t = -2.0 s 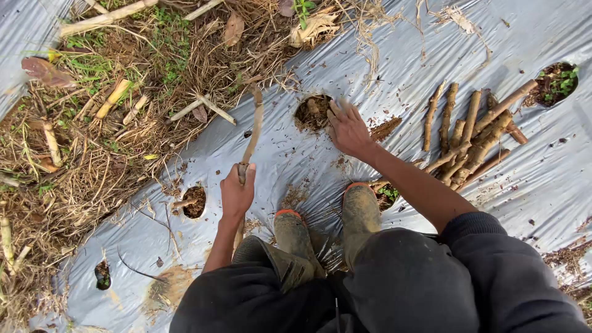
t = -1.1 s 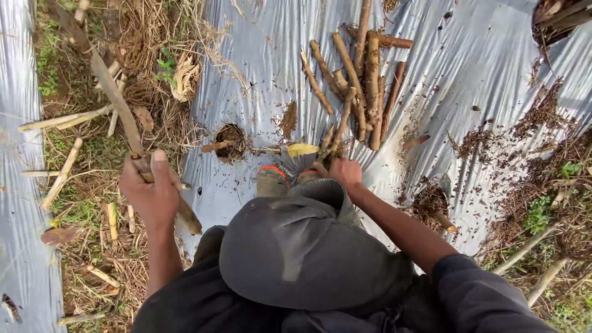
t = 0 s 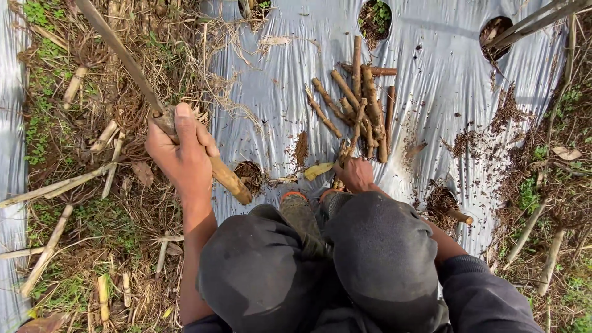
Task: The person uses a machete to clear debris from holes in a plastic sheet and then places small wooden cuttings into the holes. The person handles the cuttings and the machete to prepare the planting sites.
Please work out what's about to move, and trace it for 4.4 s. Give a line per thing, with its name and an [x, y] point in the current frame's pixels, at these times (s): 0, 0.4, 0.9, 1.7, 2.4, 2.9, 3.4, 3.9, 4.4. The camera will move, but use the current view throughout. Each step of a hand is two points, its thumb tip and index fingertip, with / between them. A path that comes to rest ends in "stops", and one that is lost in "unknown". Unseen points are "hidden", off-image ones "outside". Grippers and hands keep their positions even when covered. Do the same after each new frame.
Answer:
curved machete with wooden handle: [154, 100] [166, 104] [165, 96] [165, 92] outside outside outside outside [244, 23]
bunch of thick wooden cuttings: [363, 116] [363, 107] [361, 105] [374, 93] [373, 95] [401, 42] outside stops
bunch of knobbly wooden cuttings: [339, 100] [339, 100] [339, 100] [339, 100] [339, 100] [339, 100] [339, 100] [339, 100] [352, 108]
left hand: [183, 107]/[193, 125] [195, 111]/[206, 127] [196, 109]/[204, 119] [207, 101]/[221, 111] outside [289, 8]/[286, 25] [291, 11]/[283, 21] [299, 7]/[291, 31] [285, 46]/[269, 67]
right hand: [332, 163]/[346, 172] [336, 160]/[346, 164] [339, 130]/[355, 136] [355, 125]/[383, 103] [356, 125]/[379, 106] [377, 64]/[390, 67] [370, 63]/[386, 54] [349, 91]/[362, 71] [332, 94]/[338, 78]

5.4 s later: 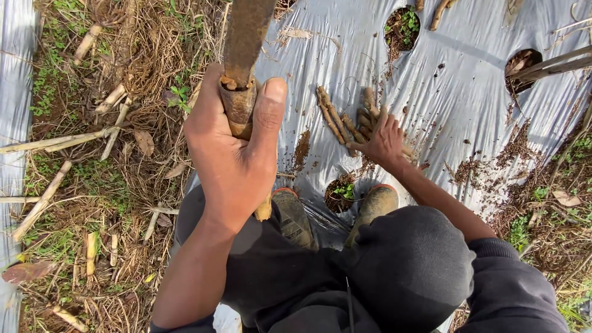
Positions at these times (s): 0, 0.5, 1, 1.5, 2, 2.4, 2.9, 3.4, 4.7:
curved machete with wooden handle: [240, 60] [228, 71] [194, 91] [207, 66] [259, 21] [275, 11] [155, 9] outside outside
bunch of knobbly wooden cuttings: [361, 125] [358, 118] [359, 117] [368, 108] [408, 32] outside stops
small bunch of reddish wooden cuttings: hidden hidden hidden [392, 161] [392, 161] [392, 161] [316, 126] [354, 99] outside
left hand: [275, 90]/[258, 109] [266, 100]/[251, 104] [238, 121]/[227, 133] [255, 105]/[253, 132] [299, 66]/[296, 85] [308, 46]/[293, 66] [202, 39]/[202, 77] outside/[229, 22] outside
right hand: [348, 146]/[385, 105] [351, 138]/[377, 101] [369, 129]/[375, 99] [362, 129]/[379, 113] [392, 52]/[417, 47] [347, 97]/[378, 87] [327, 132]/[335, 124] [364, 107]/[381, 103] [458, 36]/[472, 18]

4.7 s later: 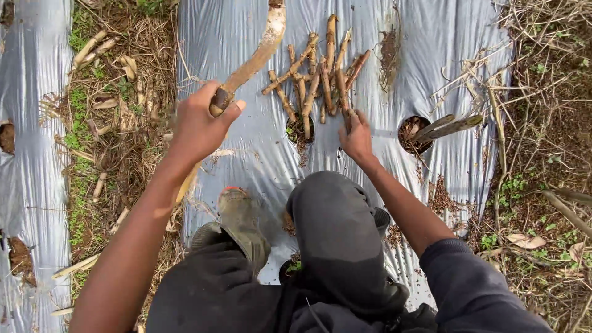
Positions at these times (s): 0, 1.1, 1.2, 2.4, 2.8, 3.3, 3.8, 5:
curved machete with wooden handle: [235, 81] [379, 88] [380, 90] [330, 142] [329, 142] [327, 141] [334, 146] [351, 131]
small bunch of reddish wooden cuttings: [347, 93] [365, 94] stops
long pale old stalk with roots: [451, 128] [451, 128] [451, 128] [435, 139] [408, 175] [432, 190] hidden [388, 152]
short grey old stalk with roots: [434, 127] [434, 127] [434, 127] [434, 127] [434, 127] [434, 127] [434, 127] [436, 159]
left hand: [241, 108]/[223, 112] [368, 101]/[363, 91] [365, 108]/[358, 102] [316, 151]/[315, 144] [314, 152]/[312, 144] [312, 151]/[313, 144] [316, 155]/[317, 152] [337, 143]/[331, 134]
right hand: [338, 128]/[346, 111] [444, 217]/[459, 205] [436, 213]/[449, 197] [429, 136]/[426, 147] [416, 150]/[407, 162] [421, 163]/[422, 170] [407, 150]/[407, 159] [426, 151]/[430, 161]

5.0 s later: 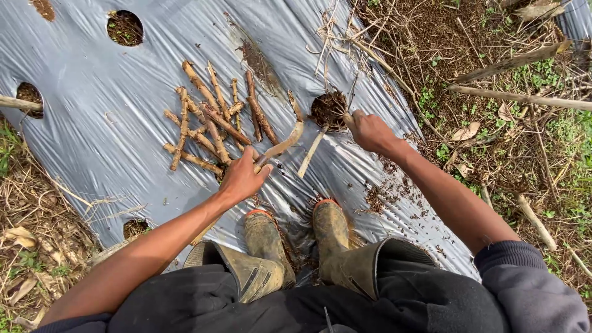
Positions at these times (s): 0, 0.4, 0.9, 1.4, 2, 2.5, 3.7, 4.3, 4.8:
curved machete with wooden handle: [272, 154] [280, 136] [288, 134] [284, 122] [292, 139] [294, 136] [288, 129] [294, 142] [285, 129]
short grey old stalk with roots: [356, 125] [358, 133] [365, 131] [360, 138] [366, 138] [361, 136] [363, 138] [362, 139] [364, 143]
left hand: [268, 172]/[258, 167] [278, 147]/[272, 152] [286, 149]/[278, 154] [286, 130]/[282, 143] [289, 154]/[279, 166] [295, 147]/[283, 161] [286, 136]/[280, 155] [293, 153]/[282, 166] [287, 140]/[278, 154]
right hand: [344, 124]/[353, 129] [338, 130]/[348, 132] [342, 127]/[347, 127] [342, 137]/[347, 134] [345, 137]/[353, 131] [345, 130]/[351, 135] [350, 136]/[357, 132] [347, 131]/[352, 146] [352, 130]/[355, 138]

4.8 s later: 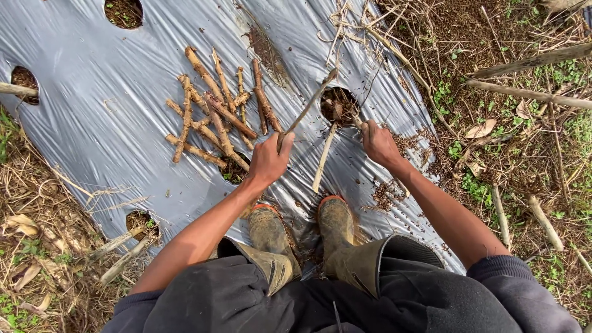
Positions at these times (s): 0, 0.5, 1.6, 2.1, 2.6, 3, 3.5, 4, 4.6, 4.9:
curved machete with wooden handle: [292, 127] [292, 130] [289, 129] [285, 135] [276, 138] [281, 144] [287, 144] [295, 135] [293, 135] [295, 142]
long pale old stalk with roots: [325, 158] [325, 158] [325, 158] [325, 158] [325, 158] [347, 159] [370, 160] [364, 153] stops
short grey old stalk with roots: [374, 142] [376, 149] [376, 153] [421, 99] [453, 54] stops
left hand: [294, 138]/[284, 153] [295, 141]/[288, 159] [292, 142]/[283, 158] [283, 149]/[273, 163] [277, 156]/[267, 166] [281, 160]/[271, 168] [287, 161]/[278, 164] [294, 151]/[289, 156] [294, 151]/[283, 157] [295, 158]/[282, 166]
right hand: [362, 128]/[364, 136] [365, 125]/[363, 136] [355, 128]/[352, 145] [423, 75]/[413, 92] [346, 117]/[349, 134] [336, 136]/[332, 145] [348, 135]/[351, 138] [348, 141]/[355, 143] [349, 146]/[356, 149] [347, 147]/[353, 150]

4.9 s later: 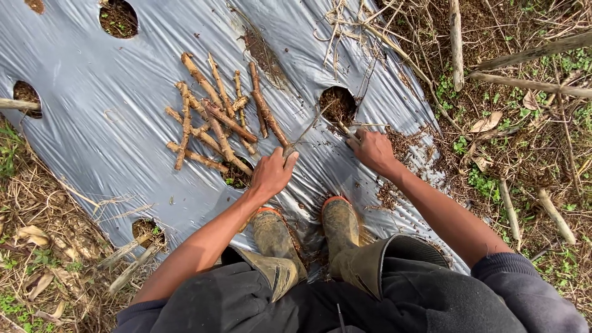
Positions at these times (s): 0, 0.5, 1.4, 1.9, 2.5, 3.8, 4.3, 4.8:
curved machete with wooden handle: [297, 141] [291, 133] [301, 145] [294, 137] [288, 139] [272, 151] [277, 148] [279, 149]
long pale old stalk with roots: [366, 150] [367, 153] [368, 161] [370, 153] [370, 151] [467, 40] stops
small brown root chunk: [341, 116] [341, 116] [341, 116] [341, 116] [341, 116] [347, 116] [415, 59] [454, 58]
left hand: [297, 157]/[284, 165] [293, 145]/[289, 152] [301, 164]/[289, 170] [297, 153]/[286, 162] [291, 154]/[285, 163] [278, 167]/[267, 178] [281, 168]/[270, 177] [282, 170]/[271, 179]
right hand: [350, 143]/[357, 145] [348, 145]/[358, 147] [352, 143]/[360, 143] [352, 143]/[359, 145] [352, 142]/[358, 139] [351, 116]/[352, 119] [415, 60]/[418, 63] [353, 70]/[330, 49]

